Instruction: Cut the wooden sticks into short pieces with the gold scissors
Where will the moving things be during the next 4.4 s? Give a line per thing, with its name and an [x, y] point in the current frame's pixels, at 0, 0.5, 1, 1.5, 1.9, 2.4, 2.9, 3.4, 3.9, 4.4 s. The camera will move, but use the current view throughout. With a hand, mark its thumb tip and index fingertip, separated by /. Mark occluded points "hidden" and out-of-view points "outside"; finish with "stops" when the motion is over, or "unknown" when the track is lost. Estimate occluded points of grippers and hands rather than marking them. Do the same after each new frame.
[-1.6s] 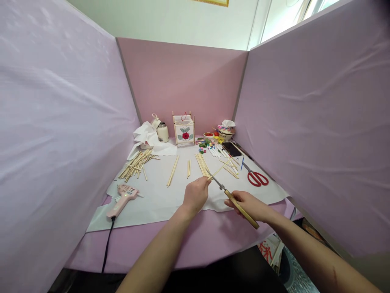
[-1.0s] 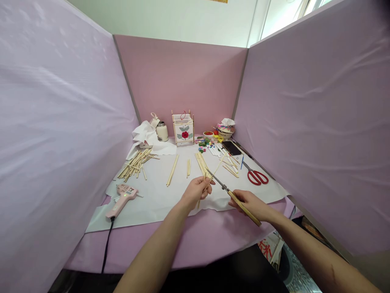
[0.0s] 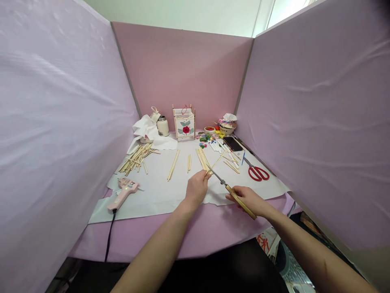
gold-handled scissors: [229, 188] [234, 192] [232, 190] [230, 190] [235, 192] [235, 191] [231, 190] [231, 189] [234, 190] [237, 193]
short wooden stick: hidden [194, 200] [194, 201] [194, 201] [194, 202] [205, 176] [205, 176] [205, 176] [206, 177] [196, 202]
left hand: [210, 174]/[208, 182] [209, 174]/[212, 182] [209, 174]/[210, 180] [209, 174]/[208, 182] [209, 173]/[212, 180] [214, 174]/[216, 180] [214, 176]/[215, 183] [211, 176]/[210, 184] [212, 176]/[215, 183] [213, 178]/[215, 186]
right hand: [226, 196]/[234, 201] [232, 200]/[240, 203] [231, 199]/[240, 203] [228, 198]/[237, 203] [235, 202]/[239, 204] [234, 201]/[234, 201] [230, 198]/[235, 202] [227, 196]/[236, 202] [231, 199]/[239, 203] [234, 203]/[242, 204]

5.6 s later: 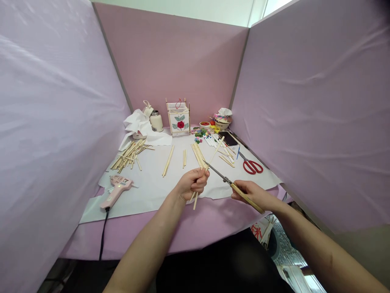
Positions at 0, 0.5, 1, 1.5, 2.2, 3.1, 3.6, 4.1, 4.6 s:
gold-handled scissors: [233, 186] [231, 166] [231, 151] [238, 155] stops
wooden stick: [207, 168] [187, 157] [164, 153] [183, 162] [202, 171] [210, 169] [204, 164] [199, 164] [200, 167]
short wooden stick: [193, 195] [184, 162] [170, 167] [172, 172] [174, 180] [180, 184] [186, 175] [193, 165] [196, 169]
thin wooden stick offcut: hidden hidden hidden hidden hidden hidden [223, 152] [228, 164] [228, 164]
left hand: [206, 170]/[208, 177] [188, 157]/[192, 159] [167, 153]/[171, 155] unknown
right hand: [230, 195]/[238, 195] [232, 176]/[238, 175] [234, 154]/[239, 151] [241, 157]/[244, 155] [206, 172]/[207, 173] [209, 173]/[210, 176] [222, 160]/[219, 163] [205, 161]/[200, 157] [197, 167]/[195, 168]

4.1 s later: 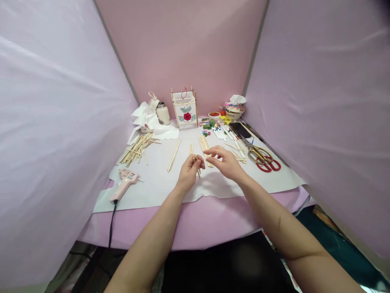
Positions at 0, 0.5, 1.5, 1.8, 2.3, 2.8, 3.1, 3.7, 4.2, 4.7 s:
wooden stick: [197, 165] [201, 168] [183, 156] [188, 154] stops
short wooden stick: [196, 163] [199, 167] hidden hidden hidden hidden [204, 160] [208, 169] [209, 165] [209, 165]
long wooden stick: [173, 155] [173, 155] [173, 155] [173, 155] [173, 155] [190, 151] [205, 147] [210, 153] stops
left hand: [200, 160]/[202, 162] [205, 166]/[207, 177] [186, 154]/[185, 154] [189, 153]/[187, 153] [170, 156]/[168, 156] unknown
right hand: [209, 158]/[205, 154] [201, 164]/[199, 166] [210, 157]/[209, 155] [214, 157]/[212, 156] [218, 155]/[216, 155] [217, 156]/[215, 156] [212, 157]/[206, 154] [209, 165]/[204, 164] [209, 164]/[207, 167] [208, 164]/[209, 169]

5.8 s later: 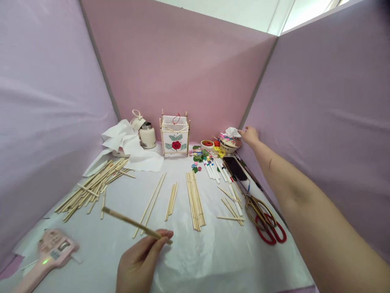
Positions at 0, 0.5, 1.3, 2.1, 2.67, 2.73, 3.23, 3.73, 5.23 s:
white tissue: [233, 133] [230, 127] [216, 212] [206, 198] [185, 190] [184, 200] [193, 244] outside outside
short wooden stick: [155, 235] [158, 220] [161, 202] [151, 201] [145, 201] [142, 205] [143, 209] [142, 210] [139, 210]
long wooden stick: [135, 224] [151, 208] [171, 189] [184, 188] [157, 185] [154, 190] [155, 193] [154, 196] [149, 194]
bunch of long wooden sticks: [195, 200] [195, 200] [195, 200] [197, 178] [204, 182] stops
right hand: [238, 131]/[243, 130] [235, 124]/[237, 123] [217, 209]/[208, 198] [203, 190]/[202, 182] [189, 197]/[183, 192] [182, 206]/[178, 199] [204, 281]/[182, 271] outside outside

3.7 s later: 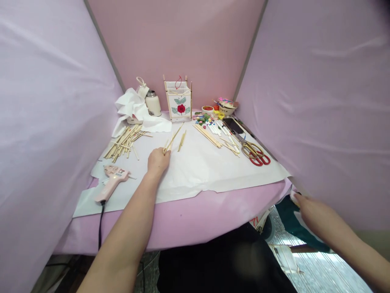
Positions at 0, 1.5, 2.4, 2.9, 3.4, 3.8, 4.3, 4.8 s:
white tissue: [295, 196] [213, 203] [244, 155] [298, 210] [283, 194] [271, 181] [227, 156] [251, 158]
thin wooden stick offcut: [229, 153] [229, 153] [229, 153] [229, 153] [243, 156] [258, 159] [228, 143] [228, 143]
right hand: [297, 207]/[283, 196] [229, 218]/[213, 207] [248, 164]/[242, 158] [297, 197]/[291, 199] unknown

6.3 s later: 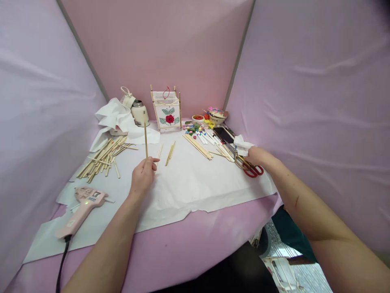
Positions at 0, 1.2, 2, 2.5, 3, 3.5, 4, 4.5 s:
gold-handled scissors: [239, 160] [240, 155] [199, 144] [193, 150] [196, 151] [205, 153] [198, 154] [193, 153]
white tissue: [242, 145] [248, 152] stops
short wooden stick: [147, 159] [191, 176] [193, 178] [187, 175] [187, 175] [188, 174] [189, 171] [189, 170]
long wooden stick: [146, 142] [191, 157] [193, 165] [188, 158] stops
left hand: [152, 159]/[159, 162] [192, 172]/[194, 179] [195, 181]/[200, 181] [190, 176]/[192, 178] [190, 176]/[192, 178] [190, 177]/[191, 178] [189, 178]/[191, 179] [190, 176]/[192, 176]
right hand: [245, 157]/[248, 159] [233, 176]/[232, 174] [192, 175]/[196, 167] [188, 173]/[192, 165] [189, 174]/[193, 166] [193, 170]/[199, 163] [188, 168]/[194, 164] [190, 170]/[195, 169]

